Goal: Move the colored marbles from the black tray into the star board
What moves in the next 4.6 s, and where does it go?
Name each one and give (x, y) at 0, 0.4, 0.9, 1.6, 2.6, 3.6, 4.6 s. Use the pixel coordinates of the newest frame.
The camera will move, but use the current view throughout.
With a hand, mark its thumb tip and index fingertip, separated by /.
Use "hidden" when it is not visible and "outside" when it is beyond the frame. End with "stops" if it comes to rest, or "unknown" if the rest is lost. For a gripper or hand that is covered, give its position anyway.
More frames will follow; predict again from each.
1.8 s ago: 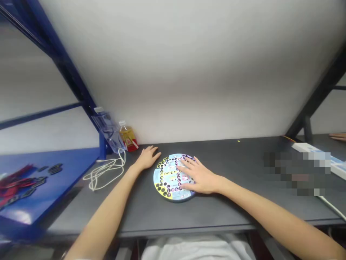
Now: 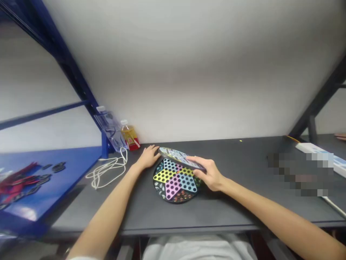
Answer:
round game lid with printed top and black underside: (181, 159) (210, 144) (230, 168) (227, 178) (224, 174) stops
right hand: (193, 172)/(188, 160) (228, 133)/(226, 136) (233, 149)/(236, 154) (227, 157)/(234, 158) (211, 152)/(213, 154) (195, 164)/(194, 165) (193, 163)/(190, 164)

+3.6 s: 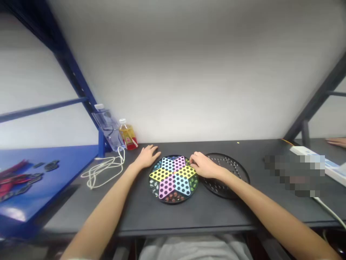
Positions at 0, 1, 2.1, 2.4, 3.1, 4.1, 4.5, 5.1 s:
bunch of yellow marbles: (188, 162) (189, 162) (189, 160) (198, 153) hidden hidden hidden hidden
right hand: (193, 165)/(192, 165) (192, 164)/(188, 164) (189, 161)/(187, 161) (198, 144)/(196, 152) (186, 164)/(186, 166) (189, 159)/(194, 163) (189, 165)/(190, 166) (203, 142)/(208, 151)

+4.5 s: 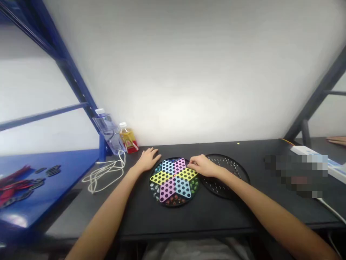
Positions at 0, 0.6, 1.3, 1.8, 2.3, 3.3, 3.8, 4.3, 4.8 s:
bunch of yellow marbles: hidden hidden hidden (213, 149) (214, 160) (219, 193) stops
right hand: (190, 167)/(190, 168) (203, 144)/(208, 153) (194, 169)/(194, 170) (209, 142)/(208, 146) (208, 149)/(216, 157) (203, 165)/(201, 172) (206, 166)/(203, 172) (211, 171)/(218, 177) (239, 195)/(229, 180)

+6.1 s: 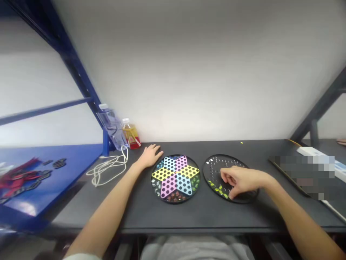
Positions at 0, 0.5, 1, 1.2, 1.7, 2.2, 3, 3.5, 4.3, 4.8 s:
bunch of green marbles: (195, 182) (195, 182) (195, 182) (195, 182) (195, 179) (200, 171) (207, 158) (195, 180) (197, 172) (214, 152)
right hand: (233, 200)/(229, 184) (236, 198)/(230, 183) (203, 175)/(203, 177) (198, 178)/(202, 181) (195, 171)/(198, 172) (200, 159)/(203, 162) (206, 153)/(208, 160) (196, 178)/(200, 179) (199, 171)/(200, 170) (216, 146)/(213, 151)

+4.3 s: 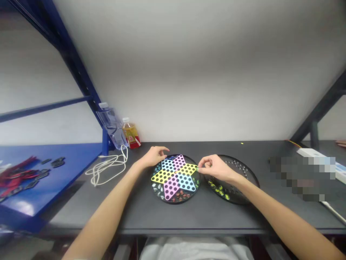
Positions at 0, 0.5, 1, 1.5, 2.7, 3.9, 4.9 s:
bunch of green marbles: (197, 172) (215, 153) (197, 169) (205, 158) hidden (204, 154) (216, 172)
left hand: (166, 157)/(169, 153) (162, 158)/(163, 156) (165, 156)/(165, 158) stops
right hand: (199, 171)/(201, 171) (217, 146)/(214, 152) (196, 169)/(199, 169) (202, 156)/(203, 160) (195, 162)/(196, 163) (205, 155)/(203, 156) (205, 155)/(210, 163)

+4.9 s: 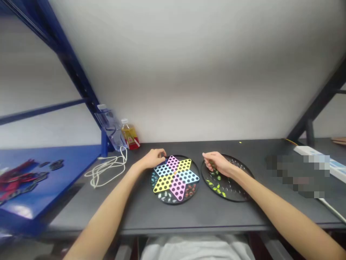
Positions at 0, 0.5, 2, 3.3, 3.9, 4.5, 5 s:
bunch of green marbles: (215, 170) (211, 180) stops
left hand: (163, 159)/(166, 157) (164, 159)/(166, 157) (155, 165)/(164, 155) (166, 155)/(164, 156) stops
right hand: (204, 155)/(209, 163) (203, 155)/(205, 164) (202, 158)/(205, 163) (207, 146)/(205, 153) (196, 169)/(196, 167) (196, 158)/(200, 162) (193, 166)/(197, 168)

